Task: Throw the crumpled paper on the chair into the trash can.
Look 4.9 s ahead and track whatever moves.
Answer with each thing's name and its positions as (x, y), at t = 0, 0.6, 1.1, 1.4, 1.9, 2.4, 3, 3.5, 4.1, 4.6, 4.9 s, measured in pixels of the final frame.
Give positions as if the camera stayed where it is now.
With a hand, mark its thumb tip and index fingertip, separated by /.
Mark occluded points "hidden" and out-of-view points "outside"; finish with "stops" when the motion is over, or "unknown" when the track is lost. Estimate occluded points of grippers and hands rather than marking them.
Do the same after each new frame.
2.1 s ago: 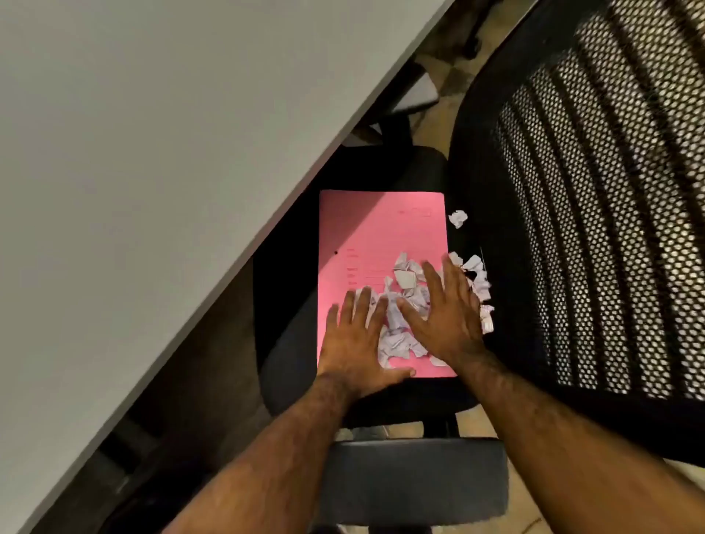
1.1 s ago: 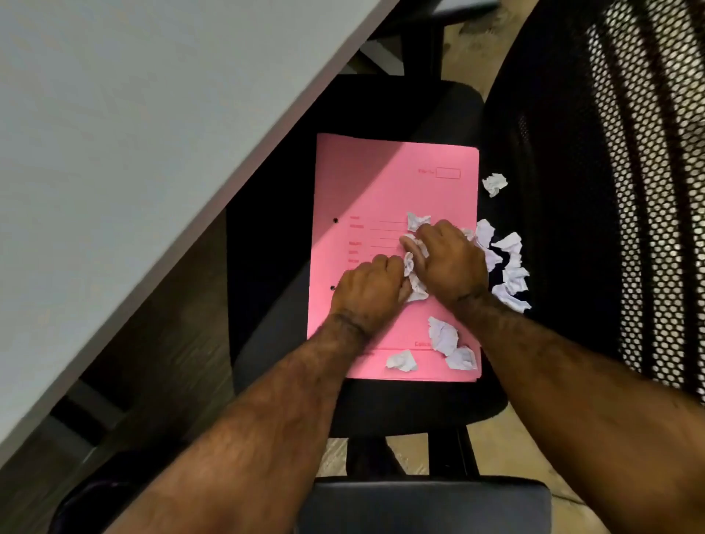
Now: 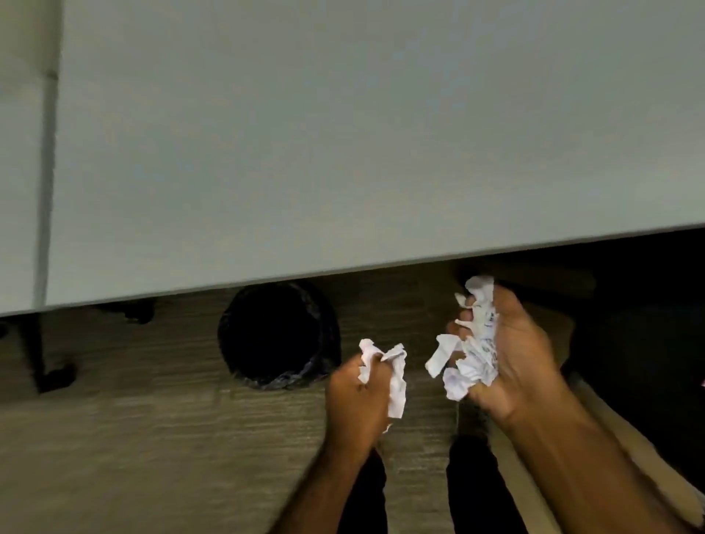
handful of crumpled white paper: (386, 372) (263, 326) (288, 317) stops
handful of crumpled white paper: (470, 347) (284, 322) (296, 330) stops
handful of crumpled white paper: hidden hidden hidden hidden outside outside outside outside outside (578, 305) (329, 337)
handful of crumpled white paper: outside outside outside outside outside outside outside outside outside (696, 299) (422, 300)
left hand: (377, 352)/(403, 368) (229, 323)/(245, 336) (275, 358)/(271, 347) (324, 358)/(328, 351) outside outside outside outside outside (627, 277)/(617, 321) (335, 312)/(350, 337)
right hand: (470, 281)/(460, 300) (270, 291)/(272, 293) (268, 334)/(278, 323) (324, 327)/(331, 332) outside outside outside outside outside outside (409, 299)/(405, 303)

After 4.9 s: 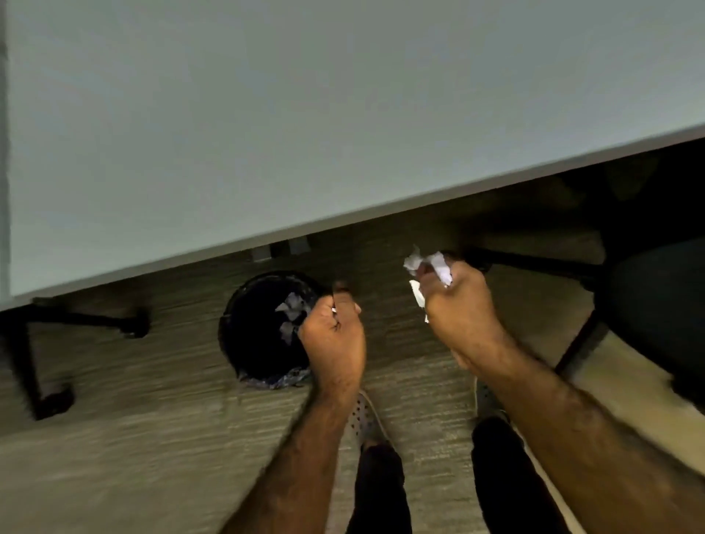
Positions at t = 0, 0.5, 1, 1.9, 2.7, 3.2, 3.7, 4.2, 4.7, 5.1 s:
handful of crumpled white paper: (427, 273) (281, 307) (288, 319) (288, 319) hidden hidden hidden hidden hidden hidden
handful of crumpled white paper: outside outside outside outside outside outside outside outside (354, 288) hidden
handful of crumpled white paper: outside outside outside outside outside outside outside (556, 295) (419, 274) (353, 300)
left hand: (338, 287)/(357, 311) (235, 313)/(241, 312) (248, 345)/(237, 326) (696, 286)/(695, 262) outside outside outside outside (358, 284)/(363, 305) (232, 338)/(239, 347)
right hand: (417, 264)/(412, 270) (252, 323)/(265, 306) (262, 340)/(266, 314) outside outside outside outside outside (406, 284)/(422, 295) (265, 329)/(268, 309)

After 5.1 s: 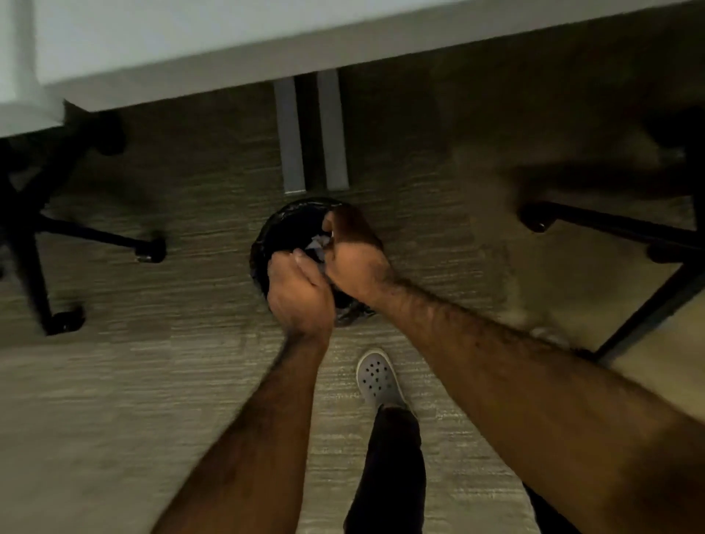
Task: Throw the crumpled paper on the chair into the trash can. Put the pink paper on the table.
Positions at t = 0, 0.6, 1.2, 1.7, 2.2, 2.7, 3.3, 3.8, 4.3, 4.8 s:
handful of crumpled white paper: (426, 230) (334, 258) (334, 258) hidden hidden hidden hidden hidden hidden hidden
left hand: (293, 250)/(296, 263) (322, 264)/(307, 246) outside outside outside unknown
right hand: (328, 246)/(331, 225) (334, 262)/(345, 229) outside outside outside unknown

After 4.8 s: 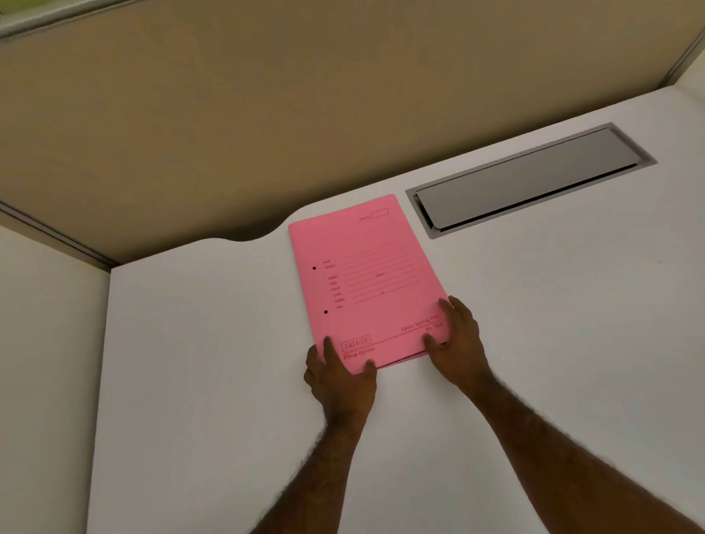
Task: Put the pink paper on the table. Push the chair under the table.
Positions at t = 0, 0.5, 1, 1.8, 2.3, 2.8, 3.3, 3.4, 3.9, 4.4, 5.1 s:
left hand: (373, 360)/(325, 340) (366, 351)/(320, 331) (353, 443)/(320, 413) outside unknown
right hand: (423, 338)/(443, 302) (411, 329)/(438, 293) (412, 432)/(439, 383) outside unknown

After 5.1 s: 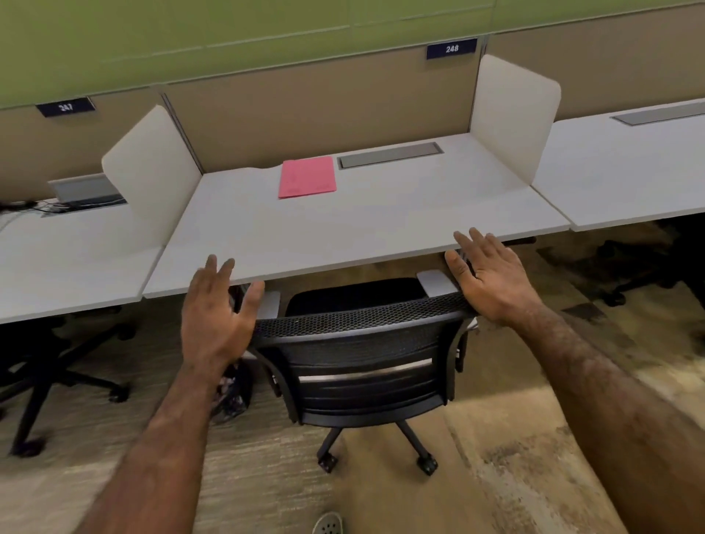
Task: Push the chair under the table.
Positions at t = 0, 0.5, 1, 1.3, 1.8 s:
black mesh office chair: (369, 363) (335, 320) (323, 293) stops
left hand: (259, 284)/(230, 259) (221, 228)/(197, 204) (218, 197)/(203, 186) (217, 193)/(207, 189) (230, 202)/(223, 220)
right hand: (452, 256)/(459, 229) (377, 213)/(392, 202) (347, 179)/(367, 175) (341, 174)/(362, 164) (325, 176)/(350, 188)

